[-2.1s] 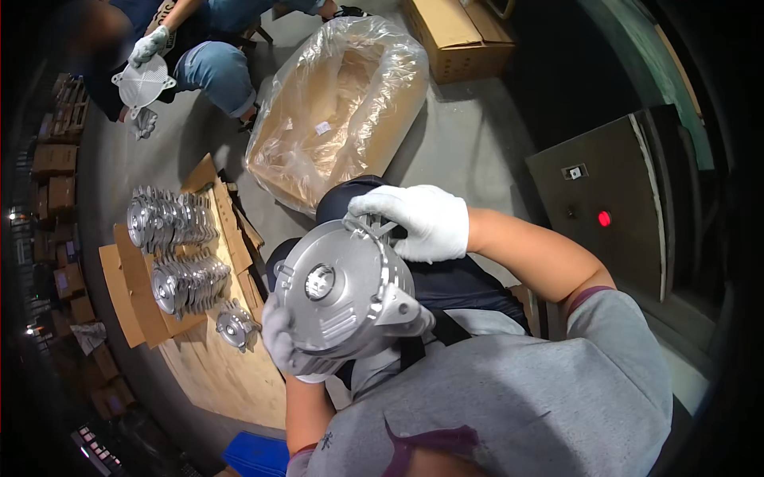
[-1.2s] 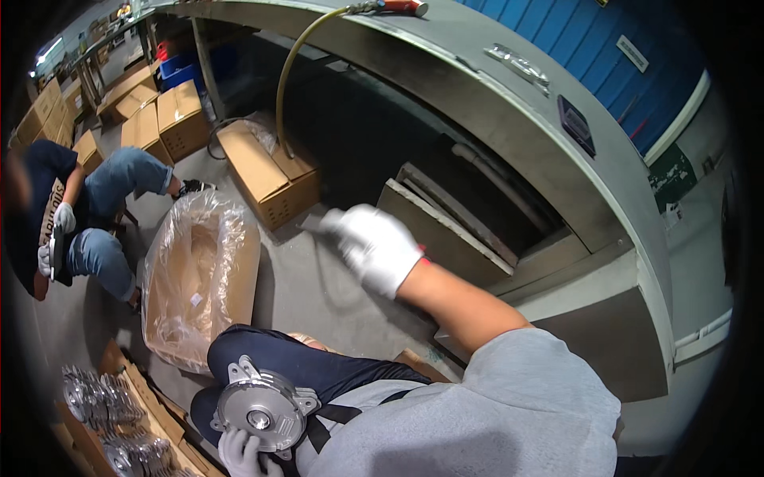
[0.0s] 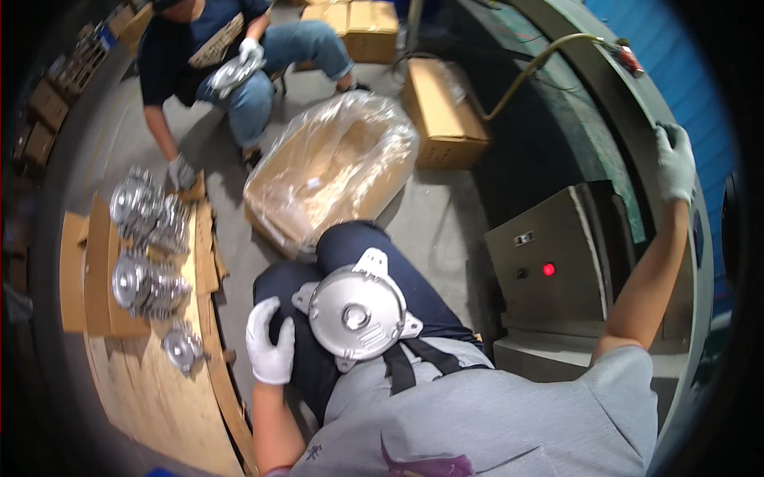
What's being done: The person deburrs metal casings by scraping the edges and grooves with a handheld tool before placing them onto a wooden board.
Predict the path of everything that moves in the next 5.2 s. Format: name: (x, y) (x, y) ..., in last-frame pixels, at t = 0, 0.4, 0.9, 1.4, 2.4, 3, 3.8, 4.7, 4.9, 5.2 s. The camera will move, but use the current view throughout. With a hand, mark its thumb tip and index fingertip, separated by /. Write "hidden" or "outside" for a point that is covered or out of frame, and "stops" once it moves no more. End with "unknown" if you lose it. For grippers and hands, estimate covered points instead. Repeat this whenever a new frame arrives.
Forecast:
round silver metal casing: (356, 314) (358, 314) (356, 313) (352, 313) (365, 304) (374, 307) (367, 302) (265, 350) (268, 348) (267, 342)
left hand: (288, 322)/(276, 305) (323, 330)/(312, 336) (318, 331)/(319, 342) (277, 316)/(321, 316) (306, 319)/(320, 281) (362, 336)/(333, 287) (353, 316)/(337, 294) (287, 317)/(319, 333) (291, 316)/(320, 336) (275, 311)/(315, 330)
right hand: (654, 128)/(655, 127) (417, 278)/(415, 274) (392, 281)/(404, 285) (388, 280)/(397, 285) (395, 273)/(396, 276) (401, 272)/(398, 271) (405, 267)/(400, 268) (358, 334)/(358, 331) (362, 320)/(362, 321) (354, 328)/(352, 313)

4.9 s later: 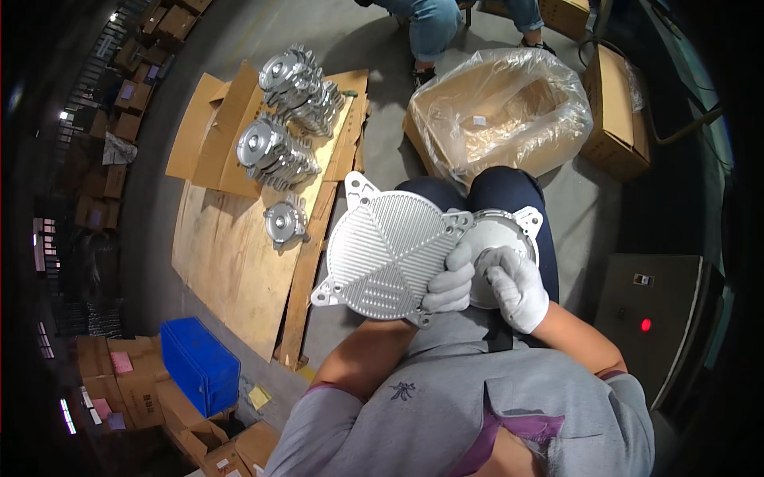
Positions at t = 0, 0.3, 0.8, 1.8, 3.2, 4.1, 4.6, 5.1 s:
round silver metal casing: (392, 254) (339, 260) (366, 256) (394, 289) (456, 282) (514, 270) (505, 281) (515, 359)
left hand: (433, 233)/(453, 265) (417, 222)/(450, 257) (399, 223)/(420, 250) (390, 255)/(424, 263) (449, 258)/(468, 289) (455, 249)/(460, 285) (453, 248)/(458, 288) (453, 287)/(439, 299)
right hand: (490, 271)/(488, 272) (478, 274)/(483, 259) (474, 277)/(473, 263) (445, 316)/(459, 308) (494, 241)/(501, 233) (512, 235)/(517, 228) (520, 233)/(521, 222) (511, 252)/(511, 239)

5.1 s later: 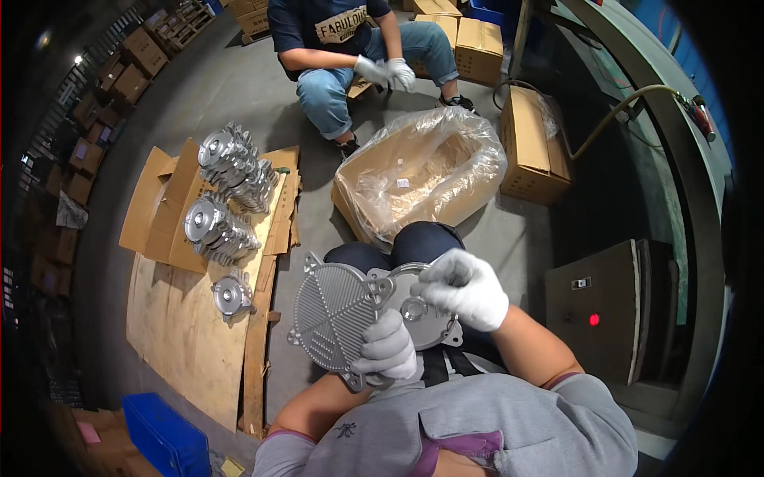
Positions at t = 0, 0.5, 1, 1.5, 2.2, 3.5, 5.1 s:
round silver metal casing: (339, 316) (323, 321) (366, 341) (274, 334) (233, 309) (228, 292) (228, 292)
round silver metal casing: (201, 219) (201, 219) (201, 219) (201, 219) (201, 219) (201, 219) (337, 298)
left hand: (373, 325)/(364, 337) (366, 316)/(366, 338) (382, 288)/(428, 334) (263, 299)/(281, 311) (228, 323)/(236, 321) (361, 269)/(350, 260) (372, 325)/(375, 296)
right hand: (423, 289)/(422, 279) (404, 290)/(412, 277) (406, 265)/(410, 256) (394, 233)/(403, 222) (414, 249)/(417, 244) (459, 227)/(464, 223) (525, 245)/(522, 242)

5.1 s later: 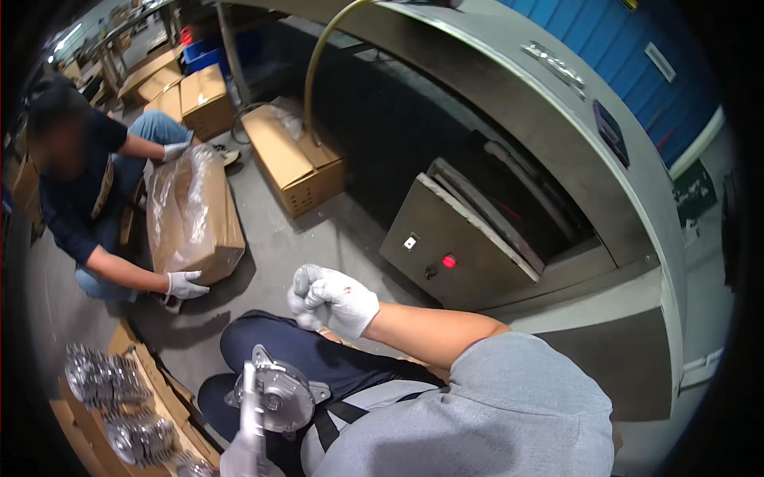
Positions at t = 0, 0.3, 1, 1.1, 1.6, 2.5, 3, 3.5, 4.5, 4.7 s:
round silver metal casing: (251, 417) (218, 415) (312, 383) (314, 383) (323, 372) (333, 371) stops
left hand: (263, 448)/(240, 430) (210, 439)/(193, 436) (272, 411)/(268, 390) (276, 411)/(270, 392) (272, 403)/(240, 382) stops
right hand: (309, 289)/(304, 287) (395, 220)/(387, 206) (491, 172)/(489, 168) (479, 171)/(480, 167) (324, 362)/(280, 370) (301, 362)/(260, 353) (317, 371)/(274, 363) (315, 370)/(279, 366) (303, 368)/(273, 361) (307, 366)/(276, 365)

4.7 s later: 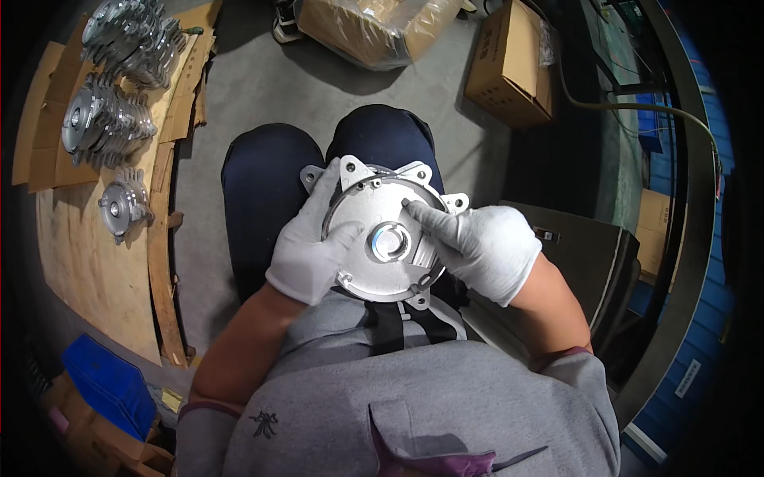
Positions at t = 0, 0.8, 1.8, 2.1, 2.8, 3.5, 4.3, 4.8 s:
round silver metal casing: (387, 238) (386, 237) (387, 240) (386, 239) (386, 240) (387, 242) (376, 242) (352, 235)
red-handled deburring tool: (427, 219) (423, 211) (425, 210) (423, 210) (426, 212) (427, 216) (591, 237) (600, 265)
right hand: (444, 238)/(416, 204) (435, 225)/(412, 198) (446, 226)/(413, 202) (441, 226)/(414, 201) (444, 227)/(413, 200) (439, 239)/(415, 221) (599, 216)/(618, 197) (634, 247)/(632, 251)

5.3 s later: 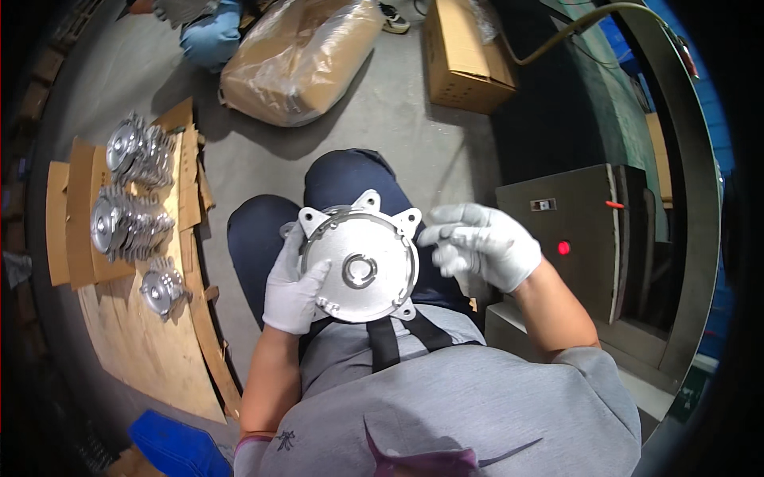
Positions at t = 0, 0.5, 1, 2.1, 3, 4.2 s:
round silver metal casing: (359, 267) (367, 272) (373, 274) (379, 271) (399, 252) (383, 264)
left hand: (327, 263)/(304, 220) (338, 280)/(324, 227) (341, 285)/(327, 226) (337, 284)/(325, 229) (304, 233)/(358, 216) (274, 261)/(337, 225)
right hand: (459, 230)/(430, 217) (378, 252)/(372, 241) (382, 237)/(387, 235) (440, 180)/(435, 167) (446, 157)/(448, 139) (436, 165)/(437, 145)

